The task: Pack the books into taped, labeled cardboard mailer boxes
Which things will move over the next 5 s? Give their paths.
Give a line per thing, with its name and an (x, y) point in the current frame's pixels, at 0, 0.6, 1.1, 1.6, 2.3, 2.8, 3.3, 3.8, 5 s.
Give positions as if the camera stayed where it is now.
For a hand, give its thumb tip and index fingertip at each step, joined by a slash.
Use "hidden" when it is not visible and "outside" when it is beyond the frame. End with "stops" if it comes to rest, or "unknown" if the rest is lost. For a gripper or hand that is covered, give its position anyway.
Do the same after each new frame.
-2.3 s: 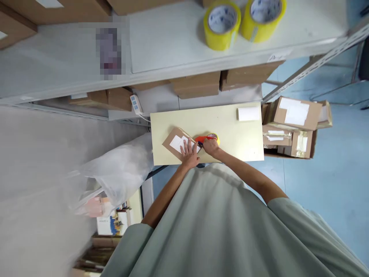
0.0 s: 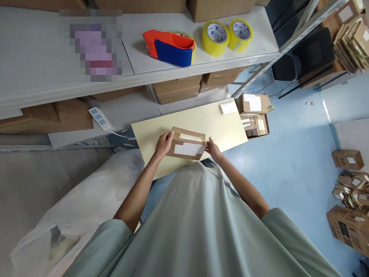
small cardboard mailer box: (188, 144) (188, 143) (189, 142) (202, 133) (214, 119) (224, 111) stops
left hand: (172, 131)/(174, 136) (183, 143)/(178, 149) (181, 142)/(178, 148) (186, 138)/(182, 141) (193, 142)/(188, 135) (211, 117)/(209, 112) (220, 118)/(219, 114) (225, 117)/(225, 114) (223, 117)/(221, 113)
right hand: (209, 136)/(202, 142) (201, 138)/(205, 143) (202, 134)/(204, 144) (207, 135)/(208, 138) (222, 132)/(216, 126) (224, 113)/(220, 110) (224, 112)/(220, 113) (232, 111)/(227, 110) unknown

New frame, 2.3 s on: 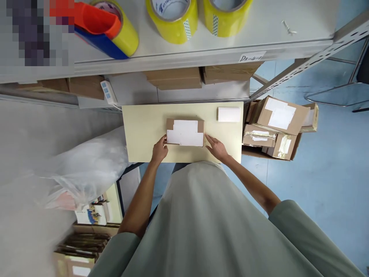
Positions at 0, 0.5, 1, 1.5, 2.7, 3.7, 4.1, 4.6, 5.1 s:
left hand: (166, 146)/(167, 135) (191, 126)/(193, 119) (202, 130)/(206, 123) (215, 129)/(220, 124) (215, 127)/(217, 120) (220, 117)/(218, 114) (216, 119)/(216, 117) (219, 118)/(217, 120) unknown
right hand: (207, 145)/(203, 135) (222, 121)/(219, 115) (223, 120)/(218, 119) (235, 121)/(230, 118) unknown

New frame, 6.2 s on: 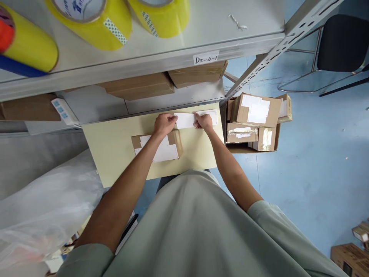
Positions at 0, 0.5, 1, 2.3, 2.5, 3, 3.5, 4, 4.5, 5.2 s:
white adhesive label: (184, 120) (184, 120) (159, 139) (39, 231) (7, 244) outside outside outside outside (23, 230)
white label backing paper: hidden hidden hidden hidden hidden hidden hidden hidden (16, 221) outside
left hand: (177, 117)/(177, 121) (174, 117)/(175, 122) (144, 141)/(147, 146) (37, 254)/(63, 242) (14, 260)/(41, 248) outside/(5, 256) outside outside (16, 231)/(21, 232) outside/(1, 178)
right hand: (193, 112)/(195, 121) (194, 113)/(195, 120) (191, 113)/(193, 122) (62, 228)/(109, 210) (22, 245)/(83, 220) outside/(45, 229) (6, 236)/(37, 217) outside (11, 237)/(22, 236) (24, 230)/(60, 219)

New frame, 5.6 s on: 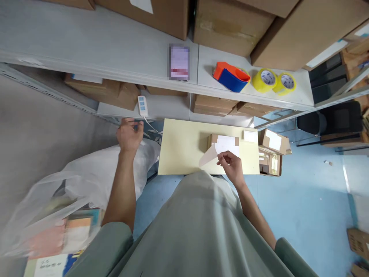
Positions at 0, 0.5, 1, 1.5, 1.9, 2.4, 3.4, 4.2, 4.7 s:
white adhesive label: (209, 157) (233, 150) (242, 148) (237, 149) (235, 151) (228, 147) (224, 145) stops
left hand: (142, 124)/(138, 122) (235, 148)/(224, 150) (239, 149)/(231, 151) (238, 149)/(229, 151) (232, 151)/(225, 154) (221, 147)/(218, 148) (215, 145)/(215, 145) stops
right hand: (217, 154)/(218, 159) (235, 154)/(232, 157) (242, 156)/(237, 158) (245, 149)/(242, 153) (243, 151)/(242, 156) (237, 147)/(238, 153) (233, 147)/(232, 149) (230, 144)/(229, 146) (221, 142)/(221, 143)

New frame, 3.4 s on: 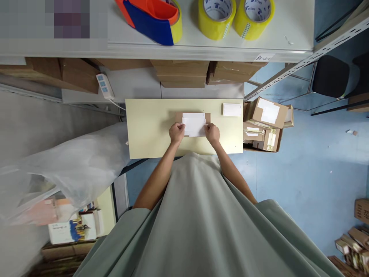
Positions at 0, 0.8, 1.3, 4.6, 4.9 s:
small cardboard mailer box: (193, 124) (193, 124) (193, 124) (220, 152) (221, 152)
left hand: (183, 125)/(184, 126) (184, 125)/(184, 126) (184, 125)/(184, 126) (210, 156)/(208, 154) (217, 156)/(214, 155)
right hand: (206, 126)/(205, 129) (201, 123)/(201, 125) (191, 122)/(191, 123) unknown

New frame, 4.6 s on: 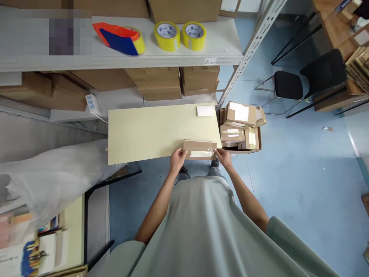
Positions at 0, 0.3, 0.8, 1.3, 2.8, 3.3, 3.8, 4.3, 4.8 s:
small cardboard mailer box: (200, 150) (201, 151) (240, 148) (237, 134) (237, 134) hidden hidden hidden hidden
white adhesive label: hidden hidden (239, 142) (236, 133) (236, 133) hidden hidden hidden hidden
left hand: (185, 150)/(184, 149) (194, 151)/(191, 150) (238, 152)/(235, 149) (239, 145)/(234, 140) (139, 191)/(144, 183) (49, 232)/(74, 217) outside/(20, 242) outside outside/(4, 250)

